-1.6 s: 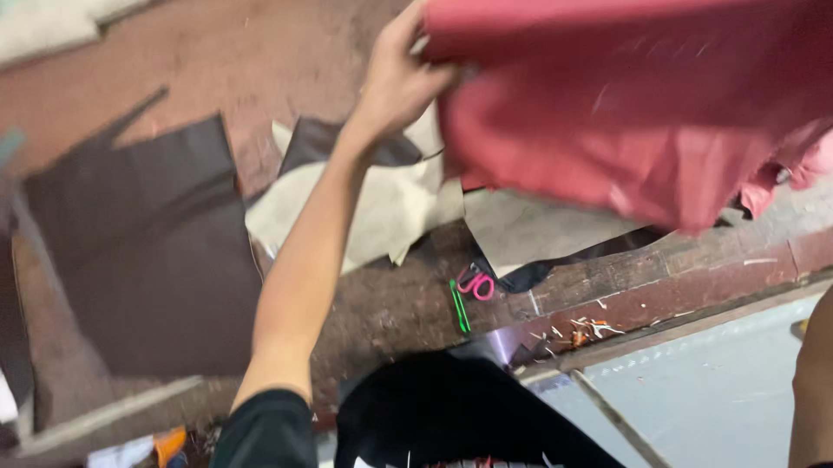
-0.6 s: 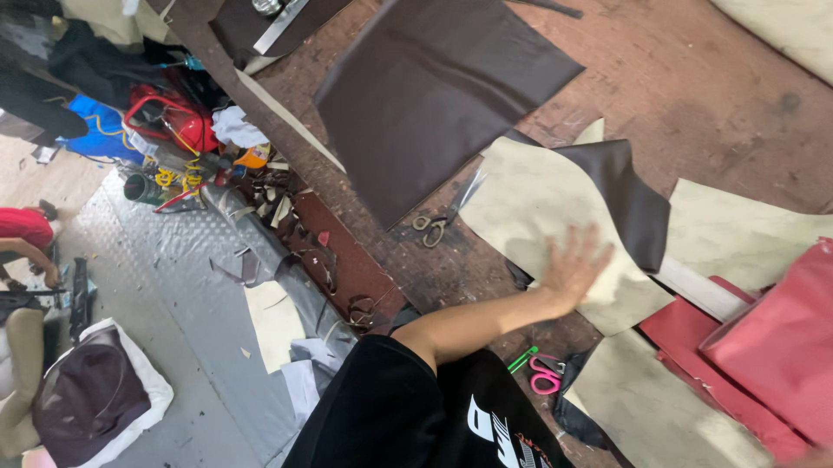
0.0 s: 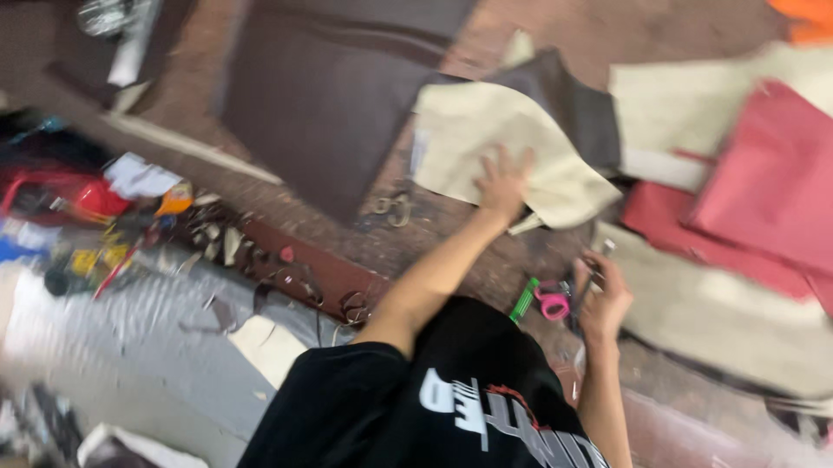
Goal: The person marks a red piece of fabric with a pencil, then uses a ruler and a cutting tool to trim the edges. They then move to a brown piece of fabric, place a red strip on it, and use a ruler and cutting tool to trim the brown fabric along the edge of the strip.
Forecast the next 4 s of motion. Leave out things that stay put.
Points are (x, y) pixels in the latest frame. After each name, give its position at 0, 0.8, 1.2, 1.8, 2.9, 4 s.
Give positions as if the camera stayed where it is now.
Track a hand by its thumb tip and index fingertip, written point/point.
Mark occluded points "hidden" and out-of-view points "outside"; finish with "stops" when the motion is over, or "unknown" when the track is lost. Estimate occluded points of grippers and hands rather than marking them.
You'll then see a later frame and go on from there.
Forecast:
bunch of beige and brown leather scraps: (514, 143) (518, 136) (518, 133) (565, 226) stops
black pencil: (594, 270) (624, 307) (617, 302) (650, 313) (677, 312) (676, 310)
long beige ruler: (664, 169) (664, 169) (664, 169) (664, 169) (600, 51) outside
left hand: (516, 182)/(528, 149) (552, 218)/(549, 147) (544, 166)/(553, 144) (566, 255)/(582, 232) (539, 37)/(570, 20) (361, 40)/outside
right hand: (580, 262)/(589, 252) (610, 293)/(618, 285) (607, 289)/(615, 279) (643, 299)/(653, 290) (680, 315)/(694, 295) (677, 298)/(697, 293)

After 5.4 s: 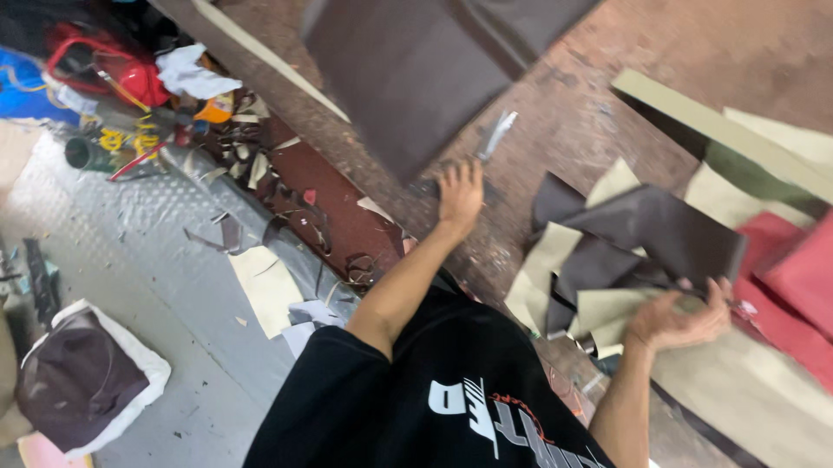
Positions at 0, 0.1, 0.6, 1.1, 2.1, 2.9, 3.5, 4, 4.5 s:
black pencil: (703, 299) (701, 302) (531, 217) (356, 92) outside outside outside hidden hidden
large metal scissors: (482, 153) (493, 158) (523, 205) stops
squarish brown leather piece with beige backing: (429, 65) (429, 65) (429, 65) (429, 65) (429, 65) (429, 65) (434, 25) (432, 5) (447, 139)
left hand: (479, 200)/(474, 158) (479, 199)/(483, 164) (405, 128)/(411, 115) (223, 36)/(218, 17) outside outside outside outside outside
right hand: (686, 285)/(709, 282) (692, 291)/(716, 290) (538, 209)/(539, 206) (352, 68)/(357, 70) outside outside outside/(312, 1) (330, 12)/(336, 6) (414, 52)/(427, 53)

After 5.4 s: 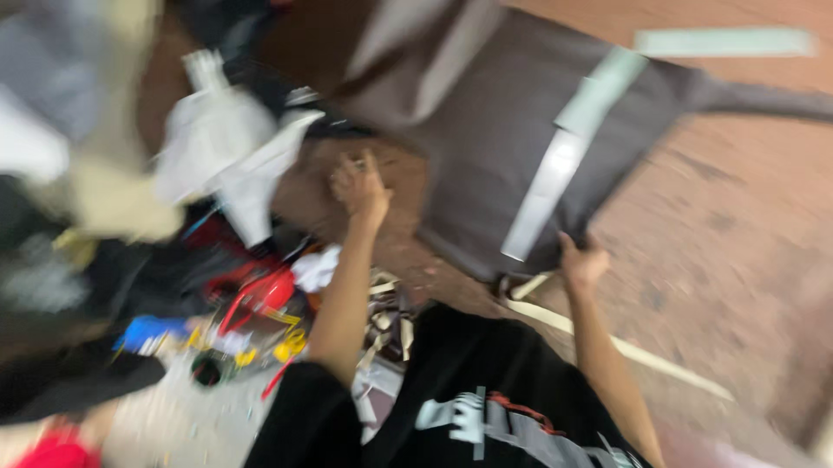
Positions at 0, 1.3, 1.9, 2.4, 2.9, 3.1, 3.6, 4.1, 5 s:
black pencil: hidden (741, 294) outside (739, 349) (733, 375) (730, 396) hidden hidden (463, 253)
long notched brown leather piece: (508, 117) (570, 202) (639, 162) (653, 163) (627, 179) (621, 184) (614, 185) (620, 181) (588, 166)
left hand: (398, 191)/(370, 151) (652, 202)/(665, 164) (731, 148)/(751, 101) (523, 146)/(492, 105) (497, 167)/(469, 124) (494, 172)/(465, 129) (485, 172)/(458, 134) (453, 157)/(439, 130) outside
right hand: (562, 235)/(584, 232) (735, 285)/(752, 294) (826, 230)/outside (725, 339)/(739, 344) (719, 374)/(730, 384) (713, 396)/(723, 410) (793, 456)/outside (605, 289)/(604, 274) (495, 213)/(504, 195)

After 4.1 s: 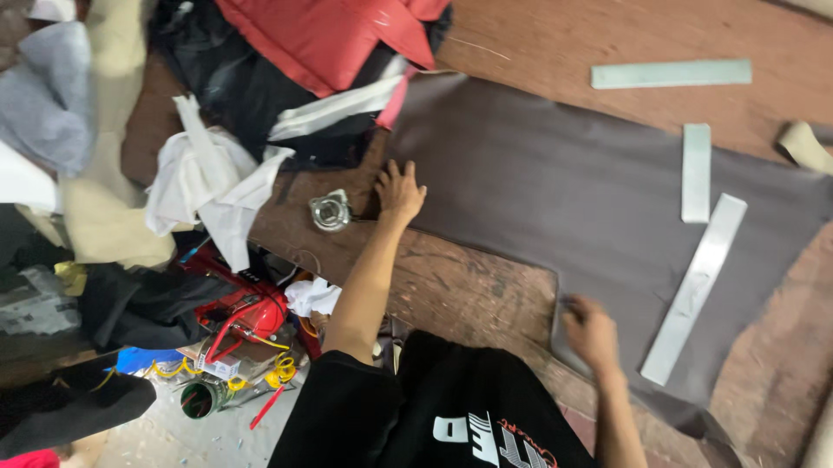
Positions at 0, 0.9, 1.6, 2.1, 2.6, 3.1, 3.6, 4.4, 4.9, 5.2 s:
long notched brown leather piece: (579, 208) (556, 203) stops
long metal bar with wire handle: (695, 289) (695, 289) (695, 289) (695, 289) (695, 289) (695, 289) (695, 289) (693, 294) (697, 293) (820, 375)
red leather strip: (384, 20) outside (464, 240) (468, 227) (483, 223) (480, 227) (481, 229) (482, 233) (705, 294) (743, 275)
left hand: (424, 187)/(410, 162) outside (404, 194)/(413, 176) (405, 183)/(410, 178) (385, 195)/(380, 191) (380, 202)/(366, 199) (379, 201)/(368, 199) (390, 192)/(382, 188) (701, 277)/(699, 258) unknown
right hand: (569, 313)/(569, 299) (457, 240)/(465, 224) (547, 267)/(524, 248) (536, 283)/(552, 270) (594, 262)/(607, 261) (597, 275)/(609, 278) (597, 273)/(610, 277) (679, 325)/(701, 323) (708, 311)/(716, 307) outside

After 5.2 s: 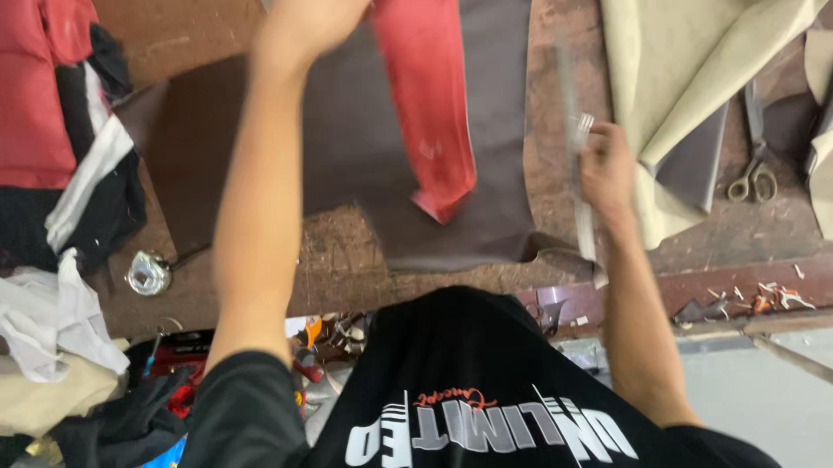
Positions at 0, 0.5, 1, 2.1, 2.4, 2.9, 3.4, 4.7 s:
long notched brown leather piece: (345, 130) (345, 130) (345, 130) (345, 130) (345, 130) (345, 130) (345, 130) (405, 178)
long metal bar with wire handle: (577, 143) (656, 130) (656, 129) (663, 102) (662, 119) stops
short metal bar: (405, 45) (405, 45) (405, 45) (405, 45) (405, 45) (405, 45) (408, 41) (630, 100)
red leather strip: (382, 121) (487, 60) (484, 93) (494, 108) (492, 118) (494, 123) (494, 129) (489, 156)
right hand: (587, 145)/(595, 127) (657, 142)/(664, 126) (654, 150)/(653, 135) (624, 130)/(636, 116) (531, 92)/(536, 76) (454, 15)/outside (414, 52)/(423, 32) (500, 25)/outside

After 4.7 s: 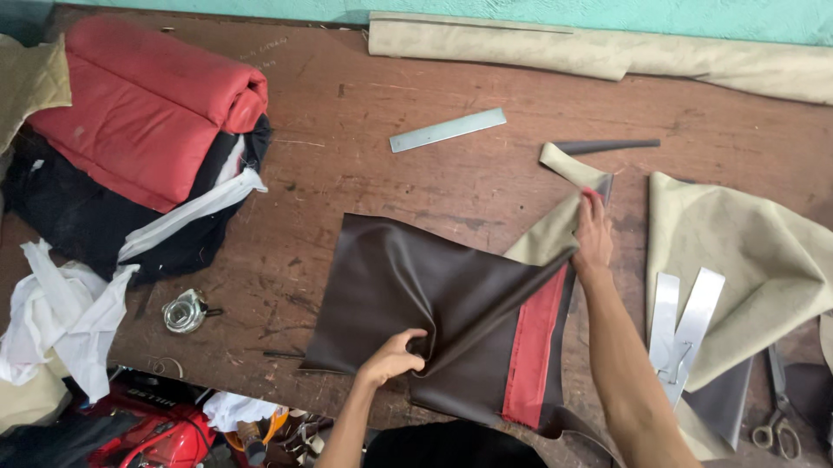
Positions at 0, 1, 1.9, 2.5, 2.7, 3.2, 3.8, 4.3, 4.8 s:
long notched brown leather piece: (449, 312) (438, 193) (451, 199) (427, 241) (425, 247) (413, 249) (418, 266) (421, 249) (426, 238)
red leather strip: (536, 325) (461, 260) (435, 322) stops
left hand: (418, 365)/(424, 331) (379, 88)/(368, 58) (351, 265)/(335, 258) (317, 330)/(312, 333) (317, 348)/(311, 355) (274, 388)/(274, 392) (299, 350)/(281, 343) (308, 341)/(295, 338) (349, 195)/(334, 187)
right hand: (571, 230)/(583, 194) (558, 277)/(568, 275) (574, 297)/(616, 265) (555, 383)/(573, 348) (561, 393)/(567, 373) (571, 419)/(572, 407) outside/(583, 467) (561, 417)/(585, 404) (527, 197)/(537, 200)

